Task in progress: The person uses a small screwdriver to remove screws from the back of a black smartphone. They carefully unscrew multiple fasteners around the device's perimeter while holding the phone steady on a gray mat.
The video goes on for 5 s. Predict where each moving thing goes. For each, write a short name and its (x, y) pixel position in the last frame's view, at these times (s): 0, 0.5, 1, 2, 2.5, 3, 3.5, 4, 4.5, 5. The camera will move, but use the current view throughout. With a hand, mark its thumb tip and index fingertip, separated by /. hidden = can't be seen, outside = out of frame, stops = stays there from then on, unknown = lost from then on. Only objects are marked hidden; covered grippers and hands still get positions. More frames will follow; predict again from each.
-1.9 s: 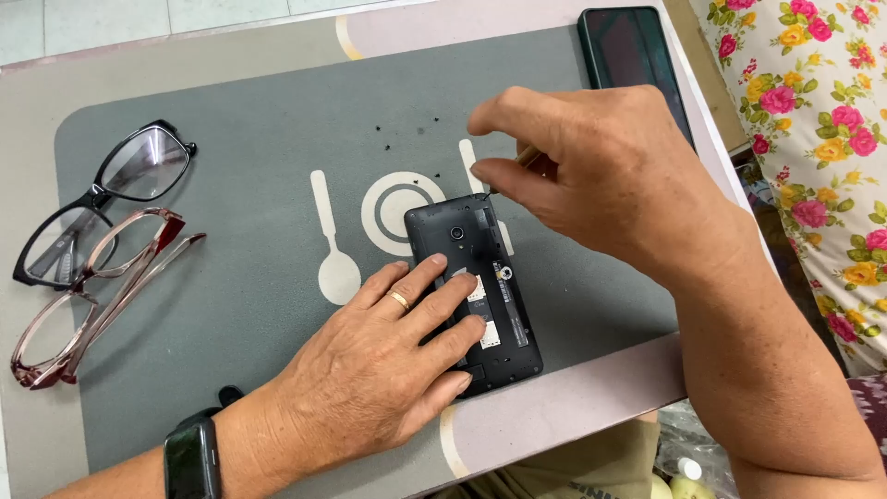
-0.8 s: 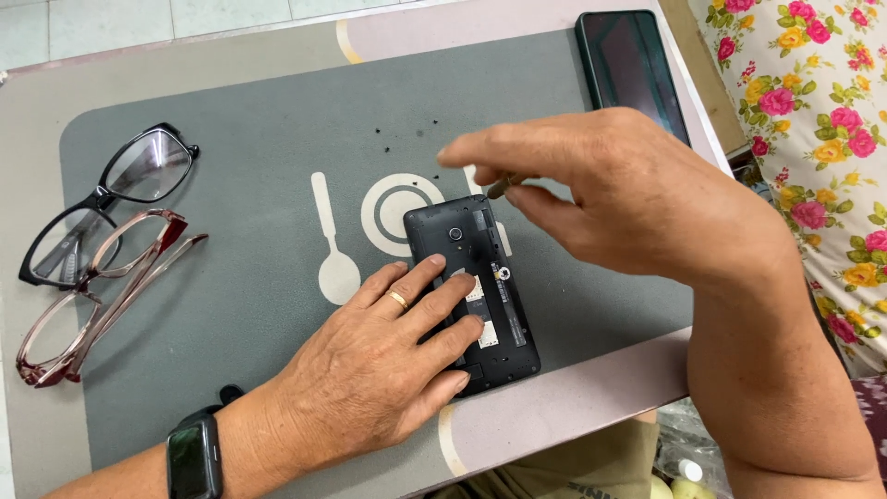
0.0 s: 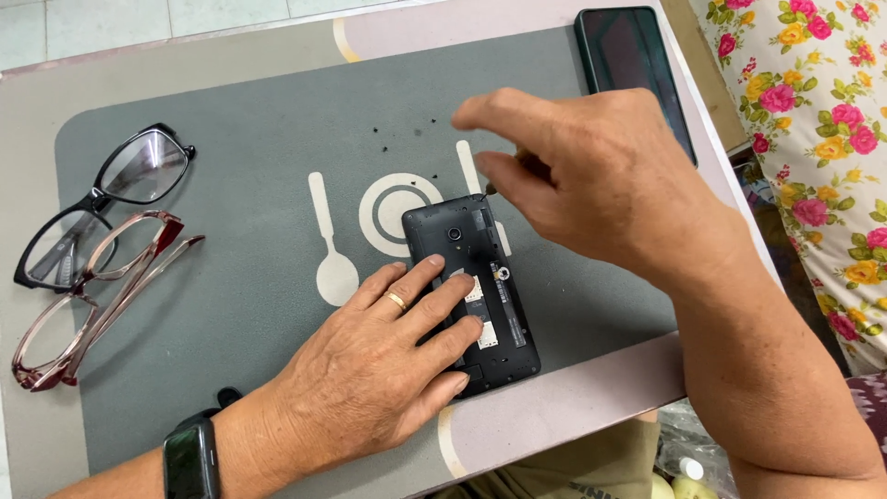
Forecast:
small brass screwdriver: (518, 161) (523, 170) (516, 164) (523, 153) (516, 148) (516, 140) (516, 145) (522, 148) (508, 151) (523, 155)
left hand: (462, 379)/(471, 328) (462, 378)/(471, 329) (463, 379)/(472, 327) (461, 380)/(472, 329) (462, 379)/(473, 327) (461, 379)/(470, 328) (459, 380)/(471, 326) (454, 357)/(458, 310) stops
right hand: (494, 151)/(469, 123) (480, 162)/(475, 156) (491, 155)/(455, 123) (491, 147)/(461, 111) (495, 161)/(476, 115) (503, 153)/(483, 86) (487, 160)/(476, 86) (494, 144)/(481, 92) (508, 152)/(457, 130) (510, 130)/(490, 114)

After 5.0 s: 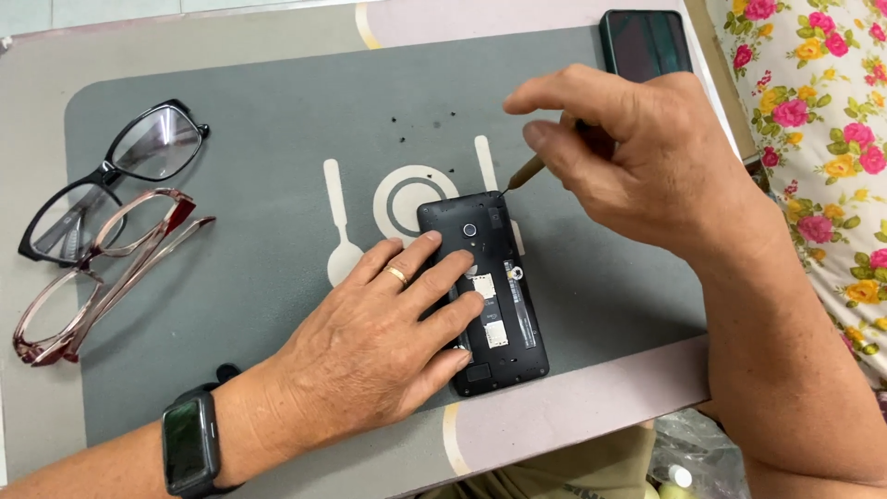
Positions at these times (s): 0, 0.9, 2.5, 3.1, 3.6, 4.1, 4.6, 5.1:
small brass screwdriver: (549, 152) (553, 153) (524, 167) (550, 150) (557, 157) stops
left hand: (463, 354)/(473, 302) (468, 353)/(477, 299) (432, 299)/(440, 287) (430, 300)/(437, 291) (448, 306)/(377, 344) (523, 450)/(501, 376) (513, 433)/(493, 387) (508, 427)/(492, 387)
right hand: (537, 127)/(518, 109) (547, 133)/(524, 130) (607, 137)/(595, 187) (556, 112)/(612, 166) (547, 124)/(527, 124) (549, 144)/(517, 132) (559, 151)/(510, 124) (541, 133)/(516, 115)

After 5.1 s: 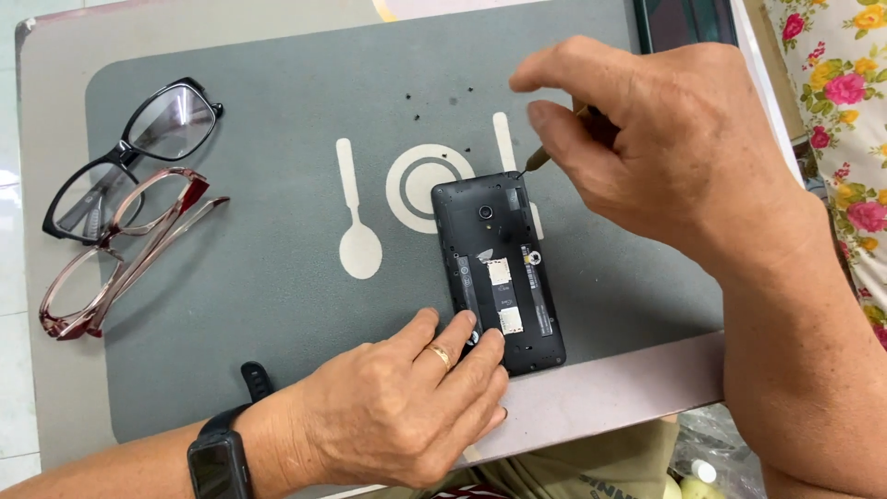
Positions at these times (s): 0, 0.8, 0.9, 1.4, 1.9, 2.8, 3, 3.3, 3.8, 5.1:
left hand: (511, 412)/(496, 370) (511, 403)/(491, 375) (498, 388)/(487, 369) (493, 381)/(479, 365) (493, 383)/(478, 367) (490, 383)/(483, 364) (491, 384)/(482, 365) (491, 385)/(484, 365) (492, 383)/(485, 363) (492, 380)/(477, 364)
right hand: (553, 101)/(525, 81) (536, 93)/(615, 126) (563, 101)/(615, 137) (568, 112)/(520, 86) (564, 106)/(523, 86) (543, 114)/(525, 75) (588, 101)/(606, 128) (542, 100)/(519, 83) (547, 115)/(508, 87) (549, 119)/(507, 72)

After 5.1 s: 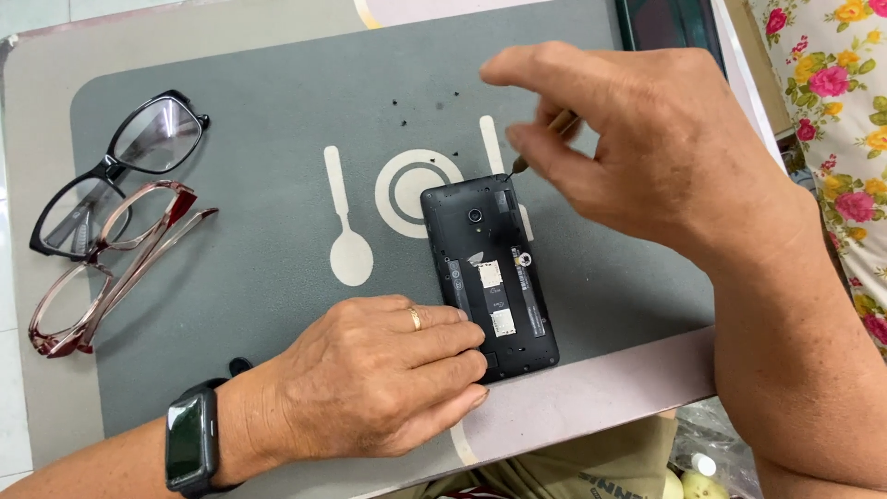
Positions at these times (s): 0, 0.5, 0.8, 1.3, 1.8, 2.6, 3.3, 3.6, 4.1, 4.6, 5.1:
small brass screwdriver: (560, 126) (544, 142) (547, 139) (554, 135) (558, 128) (554, 133) (541, 150) (554, 136) (541, 154) (551, 140) (550, 139)
left hand: (485, 383)/(469, 367) (484, 382)/(470, 367) (483, 384)/(471, 368) (485, 379)/(471, 360) (483, 375)/(467, 356) (485, 379)/(473, 356) (486, 379)/(473, 356) (487, 378)/(474, 356) (488, 379)/(475, 356) (485, 381)/(471, 354) (508, 435)/(489, 396)
right hand: (533, 121)/(489, 77) (544, 130)/(481, 109) unknown

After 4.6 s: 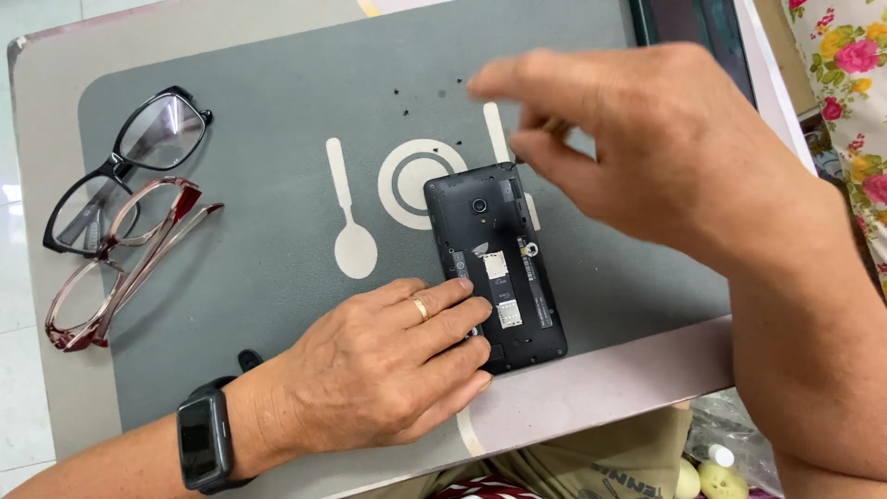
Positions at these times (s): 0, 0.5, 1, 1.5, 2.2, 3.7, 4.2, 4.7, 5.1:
small brass screwdriver: (554, 126) (554, 126) (560, 118) (563, 117) (565, 115) (549, 102) (568, 91) (578, 96) (570, 106)
left hand: (490, 374)/(476, 346) (513, 428)/(494, 388) (504, 431)/(489, 398) (507, 433)/(491, 398) (508, 422)/(486, 398) (440, 317)/(438, 317) (431, 322)/(419, 332) (453, 364)/(413, 369) (453, 363)/(408, 374)
right hand: (532, 125)/(487, 87) (558, 122)/(487, 77) (569, 121)/(492, 66) (554, 118)/(491, 86) (539, 117)/(492, 82) (520, 100)/(581, 115) (539, 93)/(589, 120) (543, 106)/(574, 116) (556, 110)/(504, 59)

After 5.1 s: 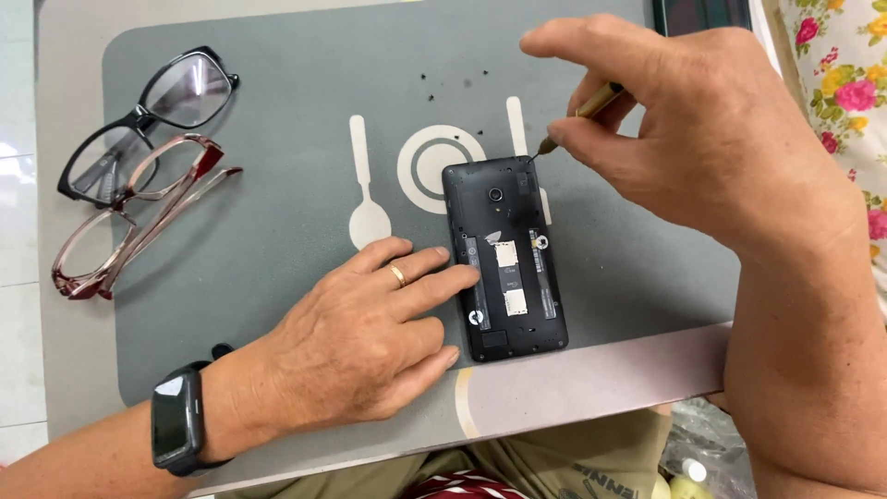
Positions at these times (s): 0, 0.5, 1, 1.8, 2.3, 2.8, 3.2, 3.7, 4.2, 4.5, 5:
small brass screwdriver: (595, 104) (599, 102) (600, 70) (555, 70) (582, 83) (632, 346) (618, 336) (614, 337) (613, 343) stops
tiny black screw: (457, 137) (457, 137) (457, 137) (457, 136) (462, 148) (533, 359) (522, 340) (520, 342) stops
left hand: (455, 345)/(410, 352) (459, 355)/(418, 352) (457, 359)/(419, 353) (452, 367)/(417, 355) (437, 340)/(421, 331) (444, 326)/(436, 318) (446, 327)/(440, 317) (446, 326)/(446, 315) stops
right hand: (579, 107)/(537, 51) (567, 108)/(538, 49) (565, 65)/outside (529, 87)/(520, 1) (540, 83)/(555, 17) (635, 325)/(664, 268) (621, 312)/(646, 273) (620, 312)/(643, 275) (618, 314)/(648, 285) stops

